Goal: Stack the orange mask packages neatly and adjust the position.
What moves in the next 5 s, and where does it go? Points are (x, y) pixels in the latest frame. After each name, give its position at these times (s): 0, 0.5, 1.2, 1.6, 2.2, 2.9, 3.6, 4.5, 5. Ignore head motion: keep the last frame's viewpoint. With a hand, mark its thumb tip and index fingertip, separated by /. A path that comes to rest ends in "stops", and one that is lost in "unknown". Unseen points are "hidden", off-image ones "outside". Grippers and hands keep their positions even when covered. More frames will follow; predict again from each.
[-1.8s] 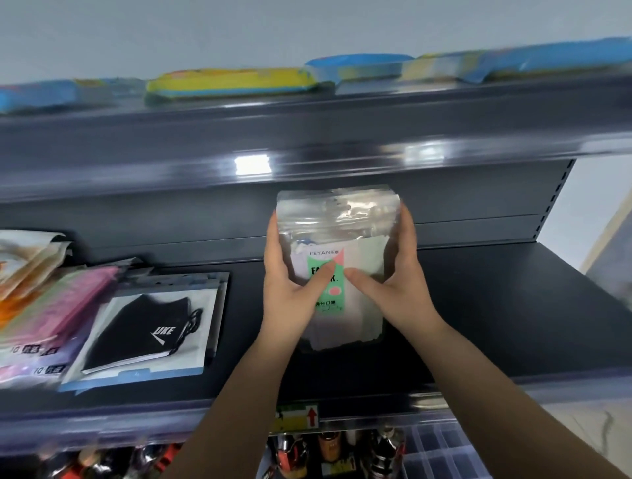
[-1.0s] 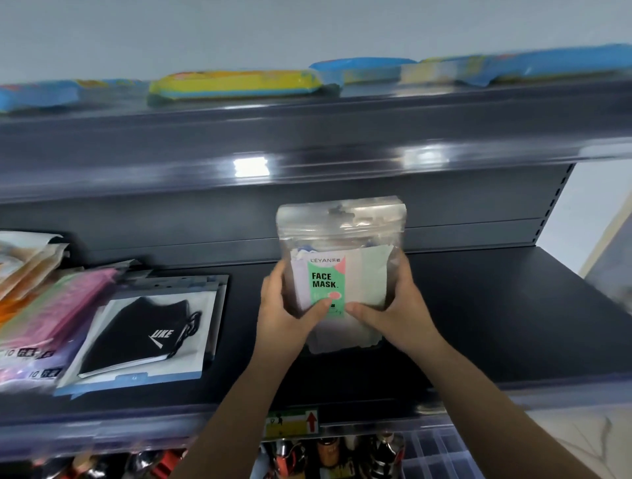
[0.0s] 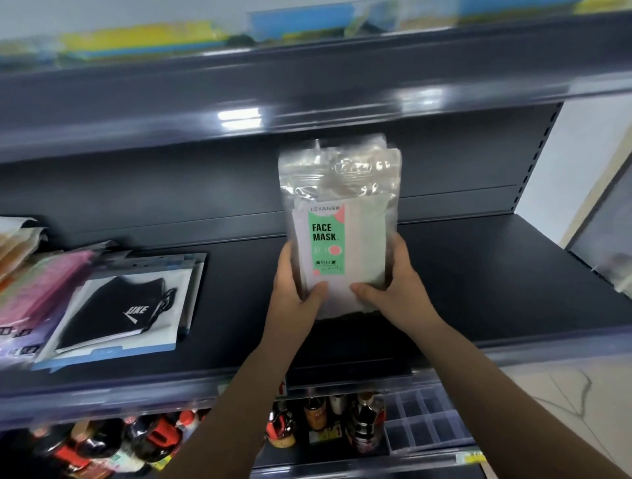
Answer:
stack of clear face mask packs with green labels: (341, 230) (403, 224) (464, 238) (467, 258) (481, 257) stops
stack of black mask packs: (120, 311) (120, 311) (120, 311) (120, 311) (120, 311) (120, 311) (158, 305) (207, 271) (221, 268)
left hand: (328, 283)/(296, 240) (404, 281)/(378, 238) (463, 263)/(445, 243) (466, 266)/(449, 258) (342, 290)/(324, 260) (152, 334)/(135, 301) (114, 326)/(97, 304) (147, 305)/(128, 272) (151, 299)/(126, 271)
right hand: (354, 287)/(381, 230) (428, 280)/(460, 227) (503, 263)/(508, 236) (505, 267)/(528, 275) (380, 293)/(374, 247) (186, 335)/(184, 296) (153, 310)/(180, 290) (200, 308)/(208, 272) (219, 309)/(228, 275)

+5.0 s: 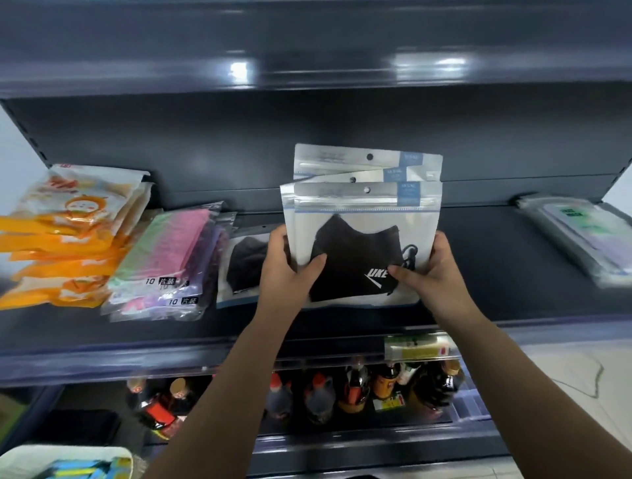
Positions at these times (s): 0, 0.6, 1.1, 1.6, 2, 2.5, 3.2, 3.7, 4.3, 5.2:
stack of black mask packs: (361, 233) (311, 258) (306, 260) (351, 235) (368, 225) (410, 213) (470, 220) (465, 245) stops
left hand: (320, 257)/(298, 228) (284, 265)/(256, 253) (282, 267)/(242, 240) (319, 257)/(293, 223) (340, 249)/(309, 205) (382, 248)/(362, 203) (463, 248)/(436, 215) (472, 253)/(437, 240) (431, 272)/(396, 248) (183, 374)/(154, 330)
right hand: (389, 271)/(406, 237) (330, 262)/(337, 249) (333, 262)/(346, 236) (363, 258)/(384, 231) (392, 245)/(420, 204) (439, 250)/(477, 196) (507, 243)/(526, 226) (505, 250)/(521, 242) (468, 268)/(453, 235) (217, 333)/(210, 283)

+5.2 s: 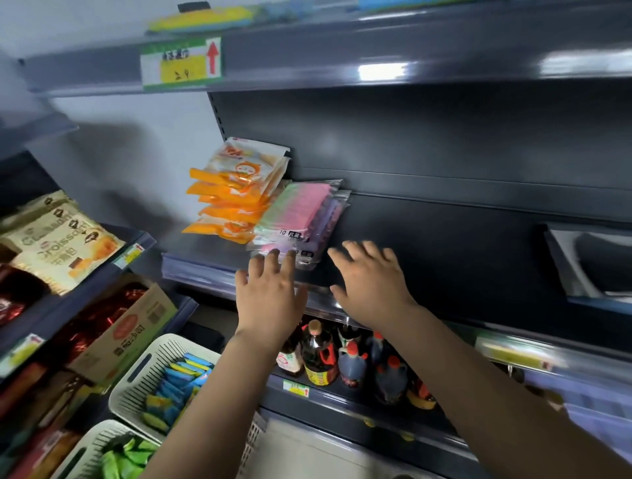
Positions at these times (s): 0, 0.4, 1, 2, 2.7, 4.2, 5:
stack of pink and green mask packs: (300, 219) (300, 219) (305, 222) (343, 219) (353, 205) (353, 201) (389, 203)
left hand: (297, 306)/(282, 268) (283, 268)/(266, 240) (288, 228)/(280, 207) (314, 226)/(295, 205) (333, 220)/(308, 170) (335, 222)/(307, 177) (365, 232)/(351, 193)
right hand: (329, 280)/(329, 241) (305, 247)/(305, 213) (299, 226)/(318, 206) (336, 245)/(363, 217) (336, 235)/(390, 184) (336, 231)/(384, 186) (387, 230)/(418, 199)

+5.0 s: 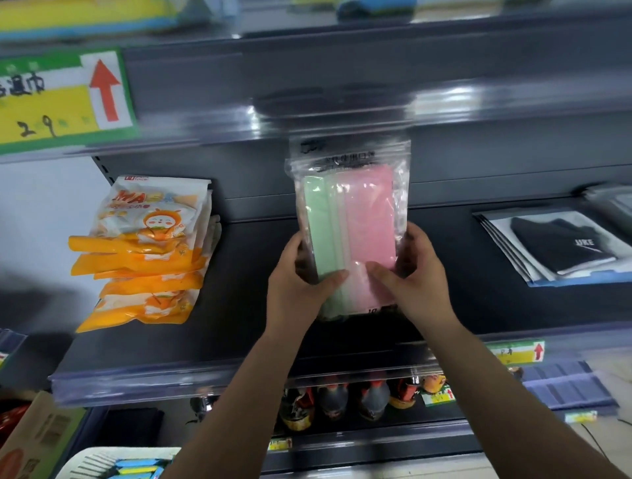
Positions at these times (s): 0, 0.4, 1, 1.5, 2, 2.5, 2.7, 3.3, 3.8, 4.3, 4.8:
stack of pink and green mask packs: (352, 229) (378, 254) (386, 262) (405, 261) stops
stack of orange mask packages: (148, 253) (148, 253) (148, 253) (148, 253) (148, 253) (148, 253) (148, 253) (142, 250) (147, 245) (154, 231) (154, 223)
left hand: (345, 274)/(316, 231) (376, 269)/(357, 254) (377, 253)/(345, 231) (296, 273)/(273, 240) (159, 281)/(139, 254) (103, 260)/(90, 232) (67, 239)/(65, 215) (103, 219)/(123, 236) (109, 229)/(123, 245) (122, 242)/(105, 207) (119, 258)/(88, 186)
right hand: (368, 266)/(392, 223) (397, 261)/(415, 245) (406, 259)/(431, 235) (329, 260)/(340, 221) (198, 269)/(204, 225) (134, 256)/(154, 219) (147, 231)/(173, 204) (162, 215)/(176, 234) (165, 224)/(175, 235) (178, 233)/(197, 217) (175, 262)/(201, 211)

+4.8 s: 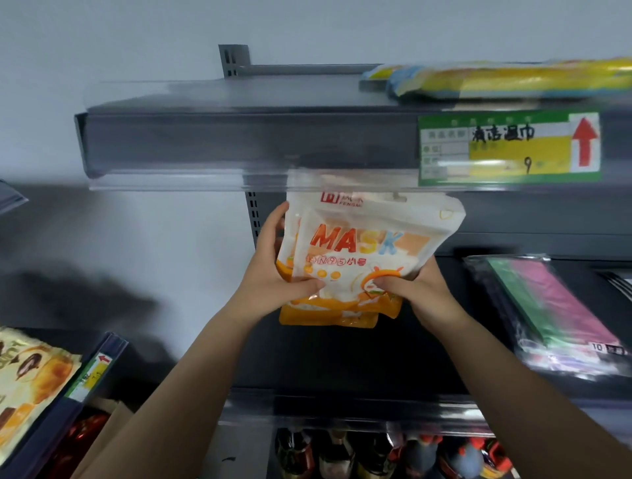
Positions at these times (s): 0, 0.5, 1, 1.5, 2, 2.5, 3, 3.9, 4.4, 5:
stack of orange mask packages: (357, 249) (384, 267) (379, 291) (377, 300) (376, 303) (376, 303) (374, 302) (379, 313) (392, 298) (410, 267)
left hand: (327, 278)/(297, 210) (347, 335)/(314, 252) (348, 344)/(322, 278) (360, 322)/(327, 266) (351, 330)/(334, 273) (355, 315)/(316, 253) (354, 311)/(314, 235) (356, 282)/(339, 257) (359, 258)/(354, 235) (361, 233)/(372, 232)
right hand: (370, 288)/(380, 241) (400, 335)/(407, 303) (402, 345)/(439, 251) (398, 337)/(438, 238) (396, 348)/(403, 272) (398, 347)/(454, 243) (393, 338)/(443, 239) (395, 284)/(418, 257) (405, 253)/(416, 241) (436, 237)/(422, 232)

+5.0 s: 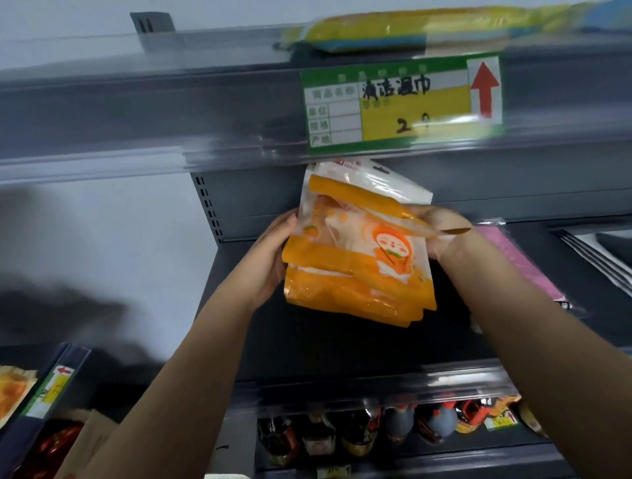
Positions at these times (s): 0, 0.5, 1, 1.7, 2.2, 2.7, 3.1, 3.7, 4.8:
stack of orange mask packages: (361, 244) (375, 252) (384, 253) (387, 253) (389, 249) (391, 249) (380, 249) (371, 251) (364, 247)
left hand: (302, 213)/(319, 211) (347, 237)/(329, 221) (371, 263)/(341, 233) (391, 290)/(355, 252) (363, 281)/(336, 256) (357, 244)/(340, 248) (364, 215)/(340, 234) (339, 229)/(346, 236) (334, 231)/(337, 241)
right hand: (389, 210)/(374, 207) (391, 232)/(391, 231) (389, 209)/(395, 209) (386, 245)/(371, 210) (384, 253)/(369, 204) (404, 214)/(403, 210) (389, 216)/(390, 231) (386, 208)/(389, 232) (382, 221)/(371, 230)

